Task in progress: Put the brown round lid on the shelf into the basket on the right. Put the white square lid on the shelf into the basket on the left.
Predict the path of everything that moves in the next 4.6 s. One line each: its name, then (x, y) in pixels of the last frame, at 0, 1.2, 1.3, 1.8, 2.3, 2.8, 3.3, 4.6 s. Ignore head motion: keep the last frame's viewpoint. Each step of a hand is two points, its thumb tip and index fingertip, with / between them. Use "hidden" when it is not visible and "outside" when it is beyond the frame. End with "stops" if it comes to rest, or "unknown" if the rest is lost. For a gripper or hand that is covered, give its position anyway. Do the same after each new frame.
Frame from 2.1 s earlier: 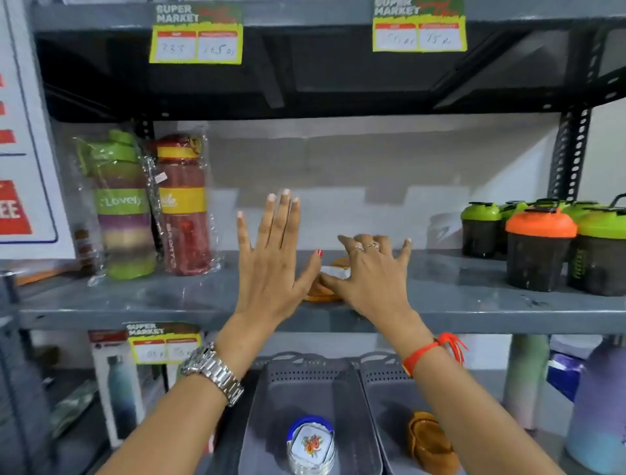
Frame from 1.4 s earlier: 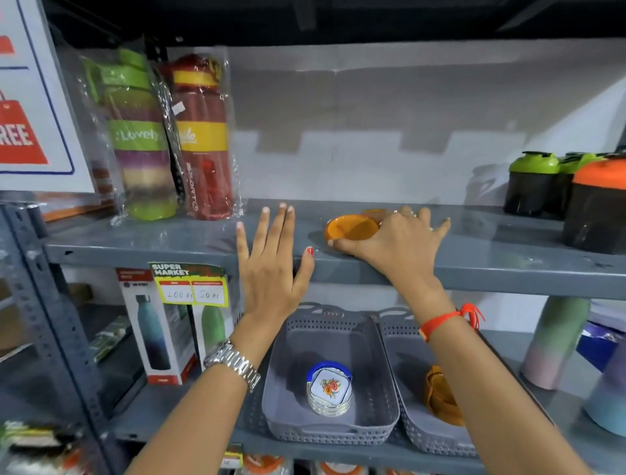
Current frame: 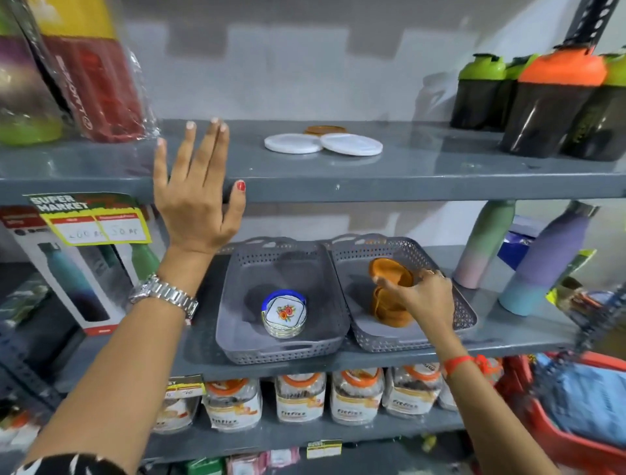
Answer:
brown round lid: (390, 272) (394, 296) stops
white floral square-patterned lid: (351, 144) (351, 144) (351, 144) (343, 140) (326, 78) (325, 6) outside (287, 312)
left hand: (237, 169)/(217, 117) (238, 172)/(216, 121) (238, 171)/(216, 121) (237, 170)/(217, 124) (235, 169)/(215, 127) (237, 169)/(215, 126) (234, 173)/(212, 130) (239, 172)/(220, 125)
right hand: (377, 276)/(403, 291) (370, 146)/(376, 144) (343, 133)/(375, 112) (326, 152)/(373, 148) (295, 125)/(373, 61) (283, 84)/(370, 3) (402, 19)/outside (299, 315)/(297, 319)

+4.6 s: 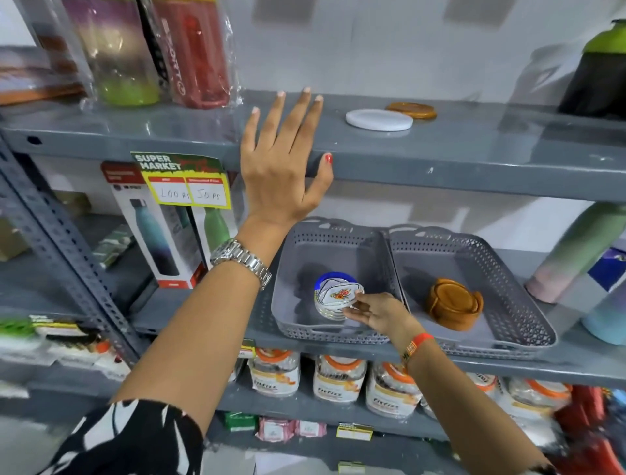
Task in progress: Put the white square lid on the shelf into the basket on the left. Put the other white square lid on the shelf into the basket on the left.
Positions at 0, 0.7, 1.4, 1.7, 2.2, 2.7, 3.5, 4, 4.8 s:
white floral square-patterned lid: (379, 119) (379, 119) (379, 119) (379, 119) (376, 118) (410, 39) outside outside (344, 285)
right hand: (353, 300)/(350, 304) (354, 307)/(349, 306) (414, 188)/(403, 183) (401, 85)/(413, 89) (352, 123)/(393, 104) (378, 66)/(433, 45) outside outside (366, 287)/(353, 291)

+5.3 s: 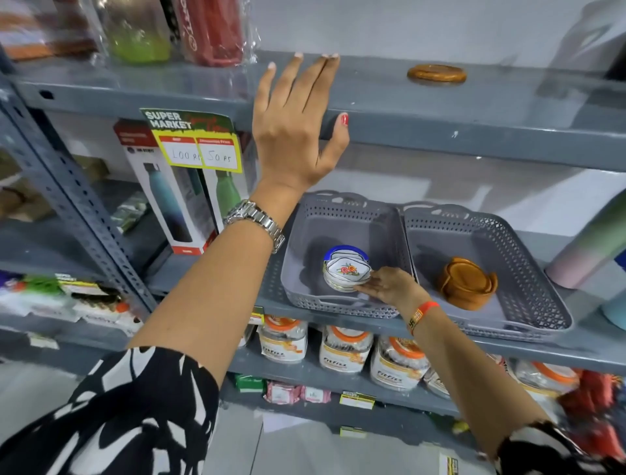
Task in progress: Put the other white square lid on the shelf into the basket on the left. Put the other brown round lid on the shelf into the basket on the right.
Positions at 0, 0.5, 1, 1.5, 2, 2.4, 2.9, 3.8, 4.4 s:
brown round lid: (436, 73) (436, 73) (436, 73) (436, 73) (436, 73) (436, 73) (441, 74) outside (519, 8)
right hand: (374, 280)/(363, 280) (360, 278)/(364, 271) (371, 283)/(375, 276) (341, 294)/(362, 241) (345, 282)/(354, 228) (433, 58)/(427, 51) (412, 72)/(453, 60) outside (457, 71)/outside

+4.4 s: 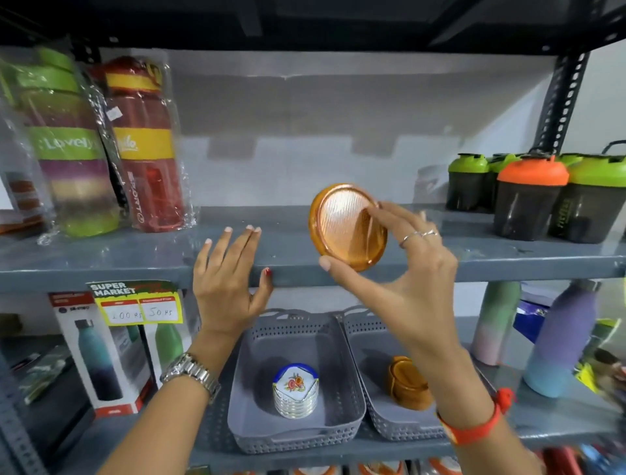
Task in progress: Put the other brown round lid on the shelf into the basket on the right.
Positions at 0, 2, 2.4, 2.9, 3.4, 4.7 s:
brown round lid: (347, 227) (372, 347) (376, 342) (409, 371) stops
left hand: (265, 260)/(253, 227) (263, 263)/(251, 226) (264, 262)/(251, 227) (262, 263)/(251, 228) (264, 264)/(246, 227) (324, 320)/(325, 325)
right hand: (325, 259)/(364, 212) (368, 352)/(381, 346) (362, 356)/(381, 344) (402, 385)/(418, 374) (410, 349)/(422, 358) (381, 355)/(379, 344)

